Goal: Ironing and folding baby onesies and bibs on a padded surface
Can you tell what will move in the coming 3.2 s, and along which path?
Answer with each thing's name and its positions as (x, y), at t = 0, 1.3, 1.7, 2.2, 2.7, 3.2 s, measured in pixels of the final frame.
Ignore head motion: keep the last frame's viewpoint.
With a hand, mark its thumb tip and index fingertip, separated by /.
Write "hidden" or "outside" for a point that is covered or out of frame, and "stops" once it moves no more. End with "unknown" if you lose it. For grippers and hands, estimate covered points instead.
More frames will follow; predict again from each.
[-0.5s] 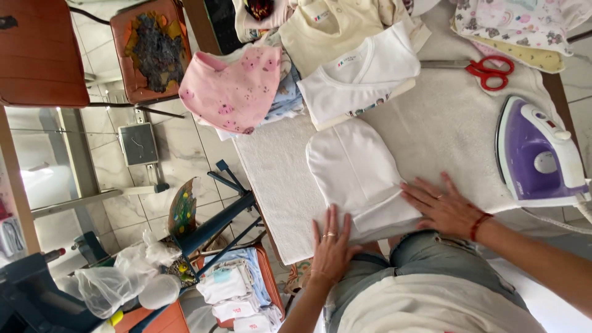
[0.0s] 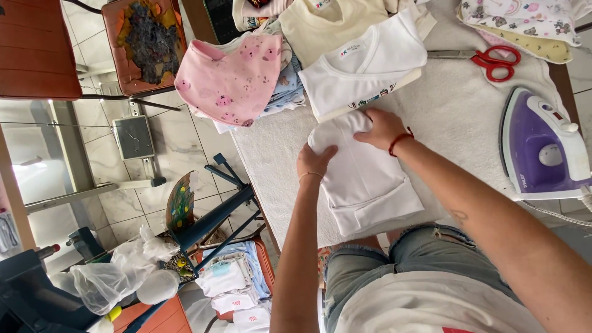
white baby hat: (364, 174) (367, 188) (366, 188) (368, 187) stops
left hand: (338, 150)/(317, 149) (314, 173)/(321, 169) (326, 188)/(342, 174) (345, 208)/(361, 185) (357, 186)/(355, 186) (328, 168)/(320, 169)
right hand: (352, 138)/(359, 116) (393, 149)/(393, 144) (402, 156)/(382, 157) (390, 179)/(369, 179) (385, 172)/(373, 171) (399, 151)/(395, 150)

